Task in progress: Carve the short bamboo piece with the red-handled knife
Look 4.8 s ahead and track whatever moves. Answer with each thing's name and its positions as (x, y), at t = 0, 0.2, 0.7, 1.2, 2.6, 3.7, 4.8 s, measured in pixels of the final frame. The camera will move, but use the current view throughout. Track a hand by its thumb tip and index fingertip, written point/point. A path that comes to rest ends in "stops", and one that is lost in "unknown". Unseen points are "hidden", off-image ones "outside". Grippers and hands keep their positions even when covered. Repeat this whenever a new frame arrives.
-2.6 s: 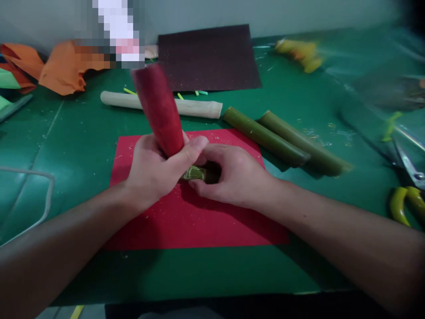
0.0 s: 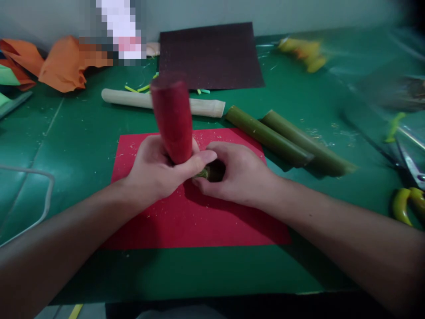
red-handled carving knife: (176, 129) (165, 126) (154, 118) (175, 115) (194, 108) (176, 110) (182, 109)
left hand: (214, 152)/(198, 163) (208, 144)/(195, 160) (206, 133)/(193, 152) (212, 135)/(195, 153) (207, 130)/(186, 151) (199, 133)/(183, 153) (201, 133)/(185, 152)
right hand: (199, 177)/(206, 170) (199, 176)/(201, 168) (198, 178)/(203, 169) (199, 177)/(199, 167) (196, 175)/(191, 161) (197, 174)/(199, 169) (198, 174)/(195, 164)

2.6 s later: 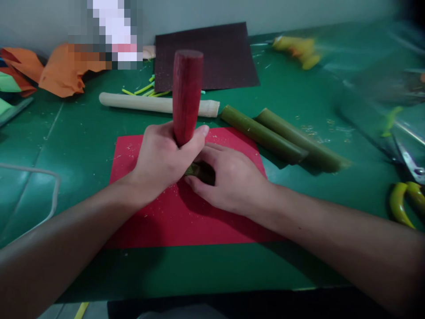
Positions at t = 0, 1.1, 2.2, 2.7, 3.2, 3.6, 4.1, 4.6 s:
red-handled carving knife: (186, 109) (168, 111) (175, 110) (172, 109) (171, 108) (183, 110) (176, 108) (170, 107)
right hand: (192, 175)/(188, 161) (192, 174)/(195, 168) (194, 173)/(192, 164) (194, 173)/(193, 164) (194, 173)/(196, 166) (193, 174)/(193, 166) (194, 174)/(194, 166) (194, 173)/(197, 167)

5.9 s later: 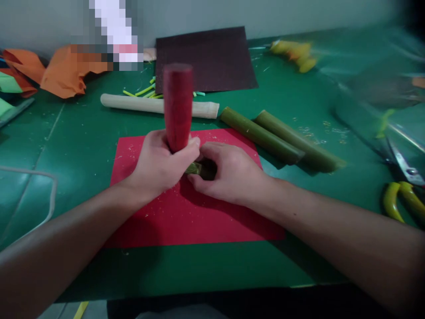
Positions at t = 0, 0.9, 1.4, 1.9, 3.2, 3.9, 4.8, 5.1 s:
red-handled carving knife: (178, 118) (165, 113) (171, 126) (155, 119) (159, 124) (174, 112) (166, 111) (170, 112)
left hand: (196, 139)/(178, 155) (192, 137)/(182, 155) (196, 146)/(180, 162) (191, 137)/(177, 159) (192, 139)/(178, 160) (199, 132)/(186, 153) (195, 130)/(182, 152) (197, 133)/(182, 153)

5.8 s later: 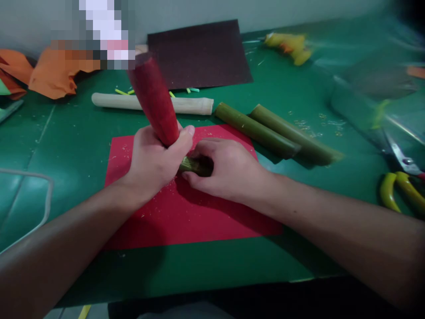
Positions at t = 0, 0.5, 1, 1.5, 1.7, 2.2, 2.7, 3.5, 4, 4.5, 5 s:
red-handled carving knife: (159, 110) (155, 108) (159, 108) (155, 107) (164, 110) (149, 106) (139, 92) (161, 108) (149, 104) (154, 107) (155, 104)
left hand: (191, 128)/(178, 150) (187, 128)/(176, 149) (190, 128)/(179, 149) (189, 128)/(176, 151) (194, 128)/(182, 149) (187, 124)/(177, 148) (191, 109)/(180, 139) (190, 130)/(173, 152) (184, 125)/(176, 147) (188, 126)/(179, 148) (189, 126)/(175, 149)

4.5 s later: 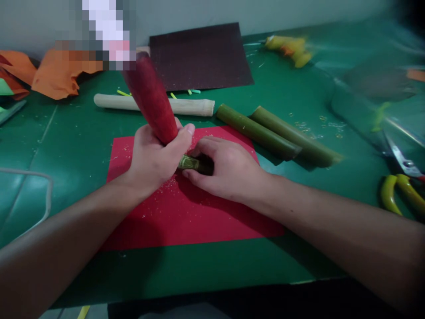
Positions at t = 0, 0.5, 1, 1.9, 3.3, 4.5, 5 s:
red-handled carving knife: (155, 108) (156, 105) (159, 106) (154, 105) (151, 108) (132, 96) (148, 108)
left hand: (189, 127)/(179, 149) (189, 127)/(176, 150) (192, 126)/(177, 151) (195, 117)/(181, 147) (194, 121)/(179, 151) (181, 114)/(170, 143) (200, 124)/(185, 153)

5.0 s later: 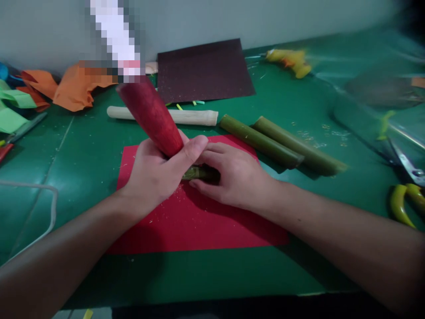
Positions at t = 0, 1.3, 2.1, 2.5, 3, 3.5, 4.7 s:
red-handled carving knife: (158, 123) (169, 132) (170, 135) (167, 131) (167, 134) (164, 134) (157, 137)
left hand: (205, 137)/(191, 163) (201, 142)/(188, 165) (198, 151)/(183, 168) (200, 146)/(189, 165) (200, 152)/(181, 170) (200, 148)/(188, 167) (204, 149)/(195, 166)
right hand: (195, 179)/(194, 168) (195, 183)/(193, 174) (195, 183)/(197, 180) (195, 182)/(198, 178) (195, 183)/(198, 180) (195, 182)/(200, 179) (195, 180)/(200, 173)

